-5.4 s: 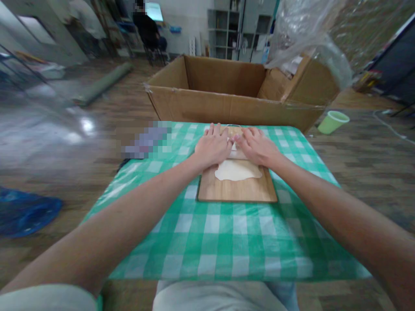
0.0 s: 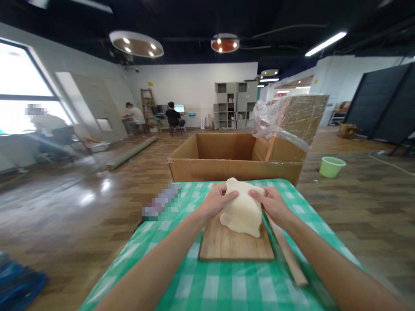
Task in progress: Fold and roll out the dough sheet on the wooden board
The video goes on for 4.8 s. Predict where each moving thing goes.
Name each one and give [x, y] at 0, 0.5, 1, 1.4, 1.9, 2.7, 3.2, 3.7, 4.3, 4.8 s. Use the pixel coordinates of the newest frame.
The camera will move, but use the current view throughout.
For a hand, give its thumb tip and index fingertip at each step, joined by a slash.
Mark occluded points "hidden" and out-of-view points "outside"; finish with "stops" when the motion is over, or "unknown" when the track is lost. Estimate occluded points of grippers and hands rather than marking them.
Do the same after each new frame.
pale dough sheet: [243, 208] [245, 214] [244, 209] [248, 209] [242, 227] [233, 222] [235, 219] stops
wooden rolling pin: [284, 245] [284, 245] [284, 245] [284, 245] [284, 245] [286, 238] [237, 213] [234, 222] [238, 231] [234, 215]
left hand: [240, 193]/[241, 193] [244, 197]/[245, 202] [237, 186]/[242, 190] [234, 202]/[240, 205] [230, 212]/[226, 206] [225, 200]/[225, 200] [216, 178]/[221, 181] [238, 209]/[232, 201] [239, 221]/[231, 204] [237, 199]/[230, 192]
right hand: [248, 194]/[248, 198] [250, 203]/[249, 204] [252, 197]/[254, 205] [248, 210]/[243, 208] [250, 209]/[246, 202] [266, 210]/[274, 204] [241, 213]/[237, 205] [254, 205]/[253, 204] [252, 228]/[255, 207] [245, 201]/[248, 190]

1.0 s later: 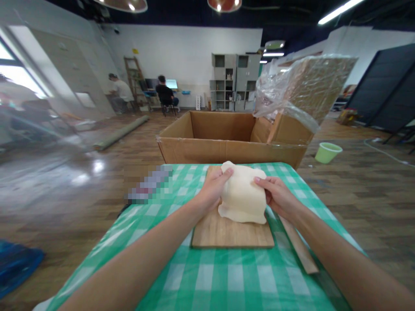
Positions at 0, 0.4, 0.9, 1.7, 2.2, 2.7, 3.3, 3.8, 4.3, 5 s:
pale dough sheet: [243, 194] [250, 195] [240, 212] [230, 207] [232, 202] stops
wooden rolling pin: [294, 237] [294, 237] [294, 237] [288, 224] [236, 200] [232, 209] [237, 222] [232, 202] [233, 185] [242, 223]
left hand: [236, 169]/[240, 173] [233, 187]/[240, 190] [226, 195]/[222, 189] [221, 183]/[221, 183] [211, 158]/[216, 162] [236, 193]/[229, 184] [237, 206]/[227, 188] [235, 183]/[226, 175] [228, 170]/[230, 166] [246, 217]/[236, 196]
right hand: [252, 180]/[254, 189] [248, 195]/[242, 192] [249, 193]/[244, 186] [265, 194]/[274, 188] [239, 197]/[234, 189] [254, 189]/[251, 188] [250, 213]/[254, 191] [243, 185]/[247, 173] [242, 166]/[240, 163] [250, 219]/[257, 194]

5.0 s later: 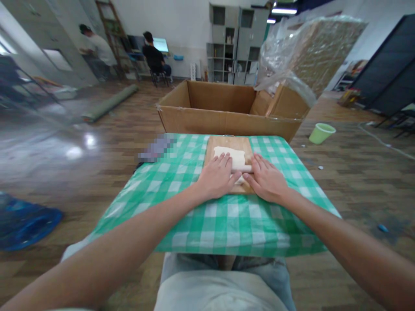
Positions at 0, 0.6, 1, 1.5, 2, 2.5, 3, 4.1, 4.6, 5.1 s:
wooden rolling pin: [239, 168] [238, 163] [236, 154] [235, 152] [236, 151] [232, 145] [232, 145] [236, 146] [236, 145] [239, 151]
left hand: [240, 174]/[233, 159] [238, 158]/[232, 149] [236, 139]/[230, 135] [235, 140]/[234, 138] [238, 140]/[237, 136] [234, 127]/[232, 129] [234, 127]/[233, 129] unknown
right hand: [244, 175]/[251, 159] [244, 161]/[246, 153] [242, 142]/[241, 138] [242, 140]/[242, 140] [240, 144]/[243, 142] [242, 134]/[240, 134] [241, 138]/[240, 138] [242, 140]/[242, 138] [241, 138]/[242, 138] [246, 155]/[249, 144]

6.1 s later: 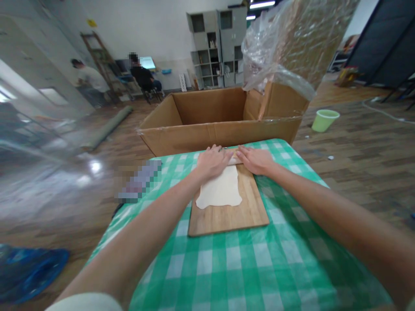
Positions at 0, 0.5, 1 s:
wooden rolling pin: [231, 161] [236, 178] [233, 186]
left hand: [230, 156]/[228, 154] [234, 194]/[232, 174] [229, 197]/[233, 184]
right hand: [237, 154]/[238, 150] [246, 195]/[246, 173] [235, 173]/[231, 165]

